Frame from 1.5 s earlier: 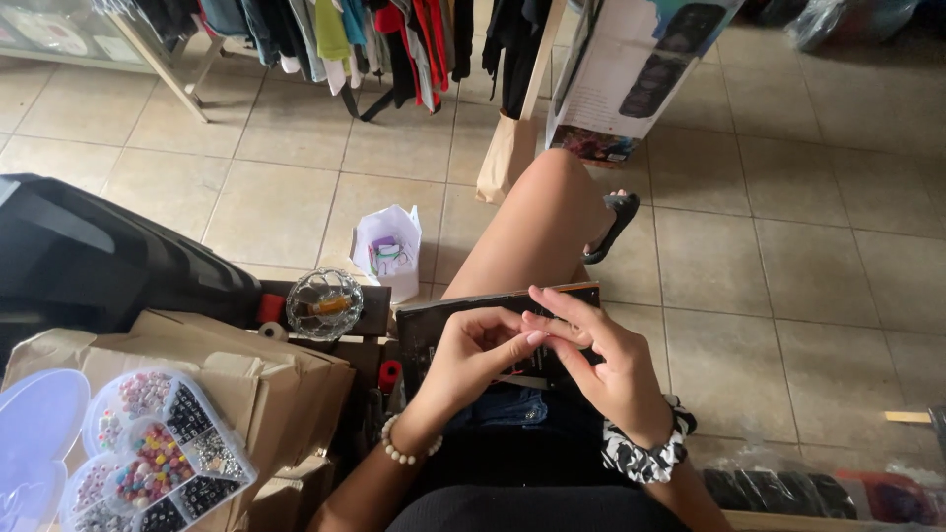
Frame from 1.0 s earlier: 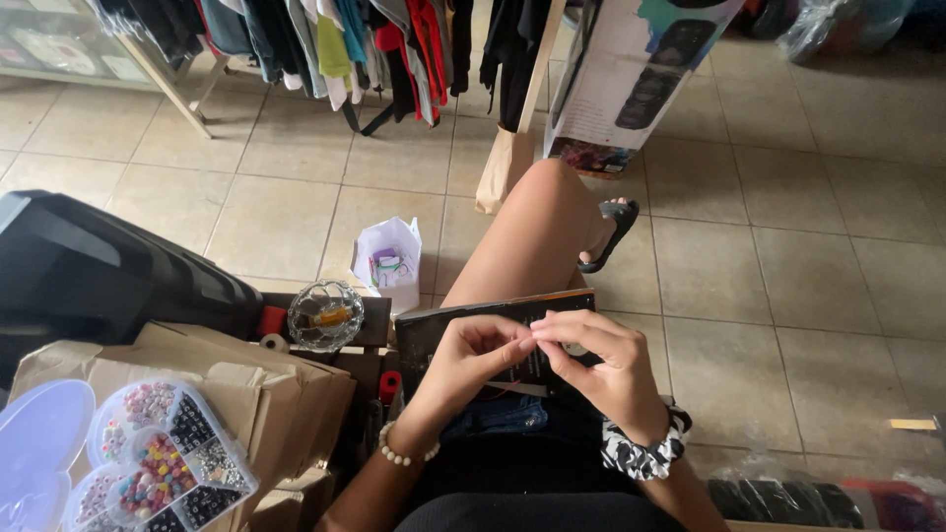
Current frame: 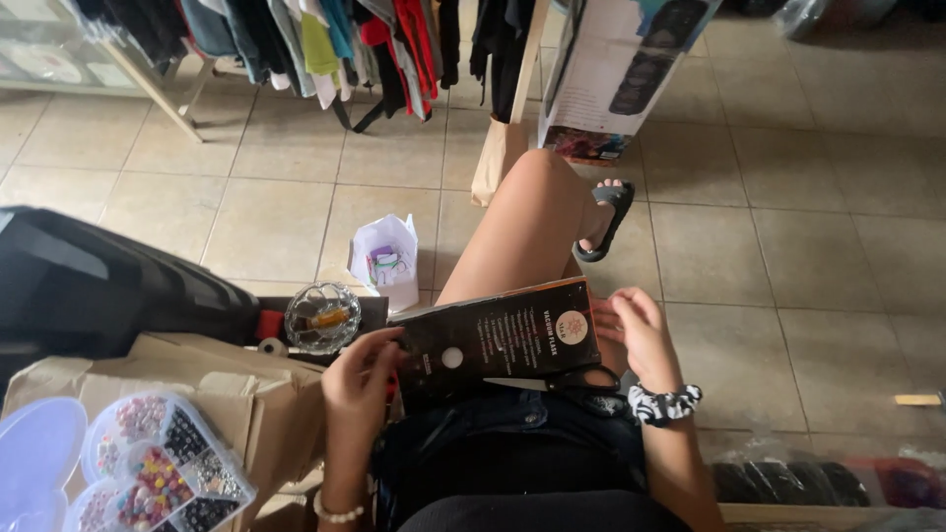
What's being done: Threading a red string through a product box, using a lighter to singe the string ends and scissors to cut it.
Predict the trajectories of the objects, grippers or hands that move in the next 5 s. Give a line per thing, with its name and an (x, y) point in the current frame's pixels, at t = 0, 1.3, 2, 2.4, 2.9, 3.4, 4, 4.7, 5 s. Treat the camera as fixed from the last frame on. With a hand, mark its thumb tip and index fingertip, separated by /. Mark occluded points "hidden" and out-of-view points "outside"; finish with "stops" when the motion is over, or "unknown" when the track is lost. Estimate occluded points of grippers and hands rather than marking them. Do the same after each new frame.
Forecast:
black printed cardboard box panel: (497, 338) (500, 297) (498, 293) (498, 292) (497, 294) (492, 296) stops
red string: (500, 332) (499, 278) (496, 281) (497, 279) (493, 284) (480, 287) (480, 287) (471, 284) (463, 287)
black and silver stapler: hidden hidden hidden hidden hidden (418, 419) (608, 294) (677, 289) (674, 298)
left hand: (392, 348)/(401, 334) (379, 280)/(378, 263) (375, 395)/(376, 404) (378, 401)/(378, 411) (373, 410)/(377, 427) (415, 443)/(427, 399) (569, 311)/(565, 275) (564, 349)/(579, 293) (556, 357)/(571, 289)
right hand: (613, 297)/(609, 303) (622, 270)/(622, 270) (623, 276)/(614, 273) (615, 281)/(602, 276) (608, 282)/(594, 280) (663, 265)/(664, 260) (654, 299)/(621, 255) (683, 309)/(686, 276) (715, 271)/(686, 264)

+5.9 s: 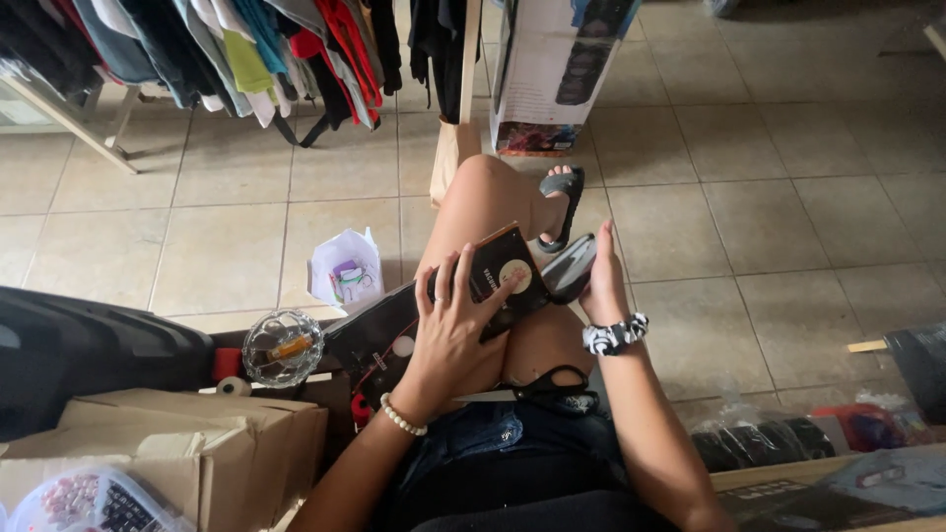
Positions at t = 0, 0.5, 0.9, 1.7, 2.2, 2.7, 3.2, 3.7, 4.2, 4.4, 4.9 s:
black printed cardboard box panel: (436, 310) (431, 317) (430, 317) (428, 322) (442, 310) (437, 317) (443, 320) (450, 322) (451, 335) stops
red string: (387, 350) (390, 347) (389, 350) (388, 357) (388, 350) (411, 324) (411, 333) (400, 351) (383, 371) stops
black and silver stapler: (571, 267) (556, 252) (552, 248) (535, 249) (590, 277) (592, 318) (589, 299) (572, 283) (555, 287) stops
left hand: (502, 332)/(518, 280) (503, 323)/(514, 279) (503, 323)/(513, 278) (506, 325)/(494, 258) (527, 344)/(488, 245) (536, 271)/(528, 266) (514, 240)/(512, 229) (518, 245)/(510, 240) (518, 257)/(507, 250) stops
right hand: (603, 210)/(576, 234) (580, 198)/(543, 222) (577, 201)/(545, 217) (559, 164)/(542, 173) (614, 244)/(592, 254) (603, 313)/(605, 303) (578, 323)/(580, 293) (578, 261)/(556, 264) (544, 269)/(526, 271) stops

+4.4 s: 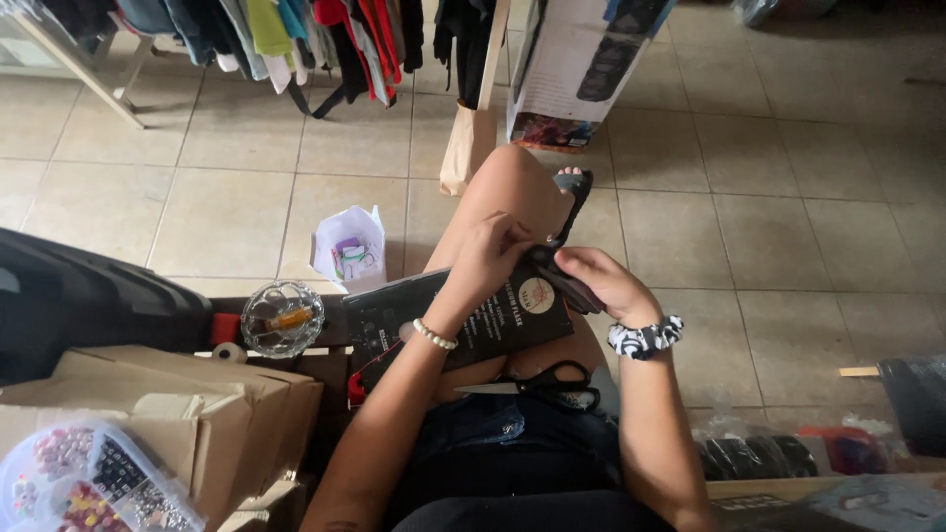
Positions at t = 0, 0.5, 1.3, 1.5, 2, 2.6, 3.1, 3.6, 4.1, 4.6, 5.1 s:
red string: (387, 352) (387, 352) (473, 324) (474, 320) (465, 324) (464, 333) (467, 332) (460, 333) (464, 323) (462, 320) (472, 312)
black and silver stapler: (566, 279) (563, 282) (566, 295) (568, 292) (596, 293) (593, 272) (587, 269) (584, 275) (578, 279) (573, 285) (634, 260)
left hand: (533, 244)/(526, 242) (533, 246)/(527, 241) (559, 284)/(546, 250) (560, 285)/(547, 244) (456, 325)/(399, 242) (399, 336)/(349, 279) (388, 328)/(362, 305) (349, 309)/(348, 317) (350, 271)/(354, 280) (342, 265)/(347, 282) (370, 227)/(369, 234)
right hand: (558, 260)/(539, 261) (557, 260)/(544, 265) (546, 272)/(546, 265) (549, 272)/(545, 262) (591, 289)/(583, 272) (583, 286)/(580, 262) (552, 295)/(574, 261) (563, 281)/(571, 264) (553, 297)/(564, 268) (566, 279)/(563, 273) (624, 266)/(654, 216)

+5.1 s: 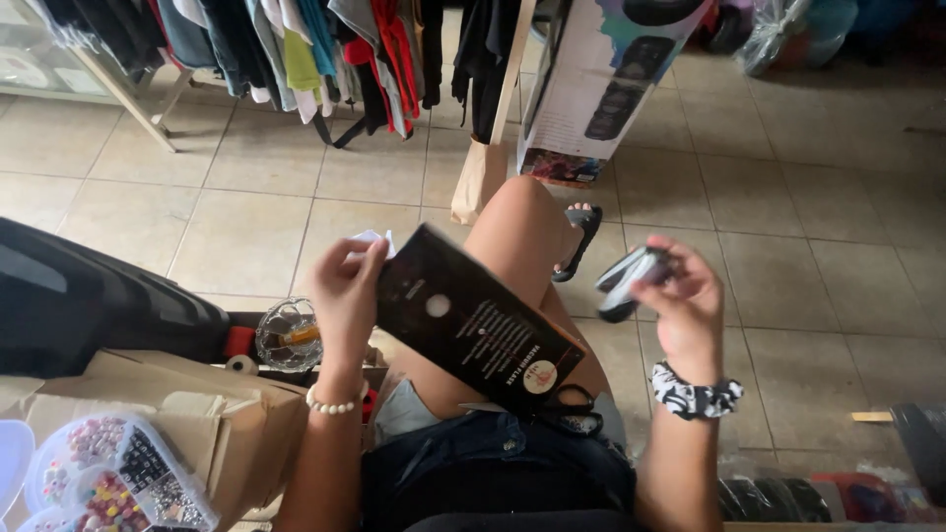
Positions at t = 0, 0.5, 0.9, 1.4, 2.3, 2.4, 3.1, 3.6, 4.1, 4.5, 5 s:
black printed cardboard box panel: (476, 321) (527, 316) (522, 316) (536, 318) (525, 325) (525, 325) (520, 323) (522, 325) (524, 324) (525, 323) (532, 322)
red string: (477, 327) (531, 323) (526, 324) (536, 325) (530, 331) (529, 331) (527, 327) (530, 329) stops
black and silver stapler: (633, 282) (582, 188) (518, 161) (510, 178) (509, 218) (508, 218) (507, 221) (512, 220) (514, 211) (517, 213) (531, 207)
left hand: (386, 243)/(384, 250) (497, 213)/(477, 231) (491, 217)/(470, 240) (516, 223)/(489, 235) (496, 212)/(470, 231) (495, 212)/(469, 232) (495, 210)/(469, 231) (492, 212)/(469, 231) (500, 212)/(471, 234) (509, 215)/(477, 238) (504, 218)/(485, 238)
right hand: (623, 288)/(651, 242) (623, 143)/(589, 115) (531, 110)/(519, 99) (478, 123)/(484, 133) (505, 152)/(488, 166) (506, 155)/(489, 171) (511, 167)/(494, 176) (514, 159)/(493, 169) (521, 156)/(497, 168) (527, 153)/(505, 166) (553, 142)/(527, 157)

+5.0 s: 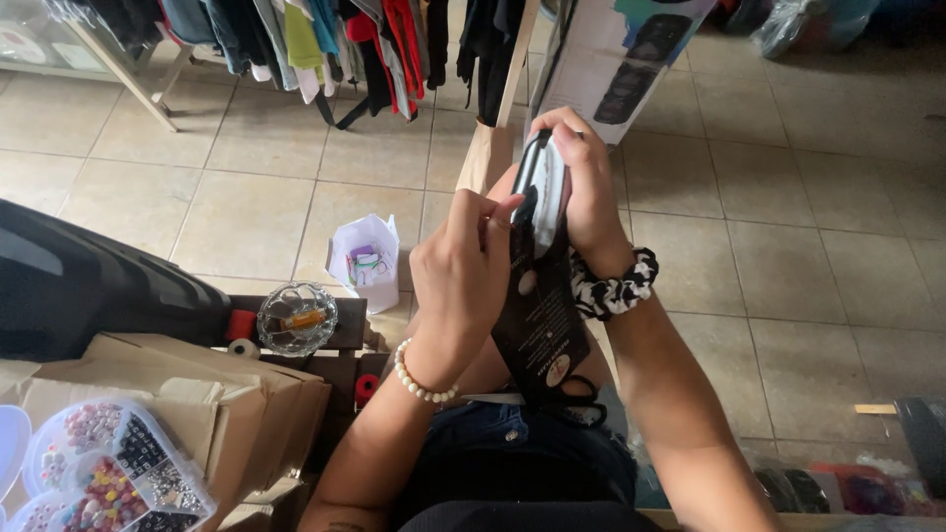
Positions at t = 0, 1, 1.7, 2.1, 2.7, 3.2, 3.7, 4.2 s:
black printed cardboard box panel: (540, 313) (507, 297) (533, 306) (543, 307) (528, 304) (530, 305) (533, 303) (538, 300)
black and silver stapler: (541, 192) (563, 161) (614, 214) (623, 193) (557, 203) (538, 220) (536, 224) (535, 228)
left hand: (513, 203)/(492, 225) (512, 188)/(498, 194) (528, 228)/(532, 226) (531, 233)/(536, 216) (501, 236)/(511, 204) (500, 234)/(498, 189) (505, 244)/(507, 201) (513, 251)/(517, 204)
right hand: (566, 124)/(538, 140) (619, 94)/(562, 123) (668, 139)/(621, 165) (700, 109)/(646, 138) (620, 113)/(589, 152) (542, 246)/(537, 211) (555, 212)/(554, 220) (539, 229)/(520, 211)

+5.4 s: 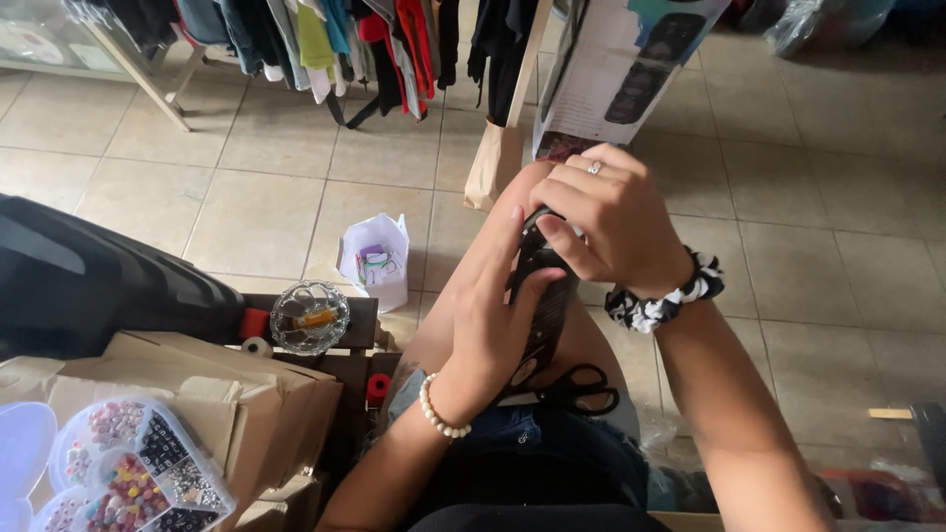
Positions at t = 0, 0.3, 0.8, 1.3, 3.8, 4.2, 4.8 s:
black printed cardboard box panel: (544, 303) (545, 312) (524, 295) (474, 258) (517, 285) stops
red string: hidden hidden (526, 302) (483, 264) (517, 283) stops
black and silver stapler: (544, 232) (556, 235) (628, 218) (597, 314) hidden hidden hidden
left hand: (556, 261)/(516, 206) (548, 266)/(530, 206) (505, 245)/(499, 236) (392, 236)/(394, 230) (412, 271)/(416, 272) (412, 272)/(412, 265) (398, 283)/(402, 275)
right hand: (535, 230)/(544, 211) (541, 236)/(537, 209) (673, 201)/(625, 196) (657, 253)/(566, 269) unknown

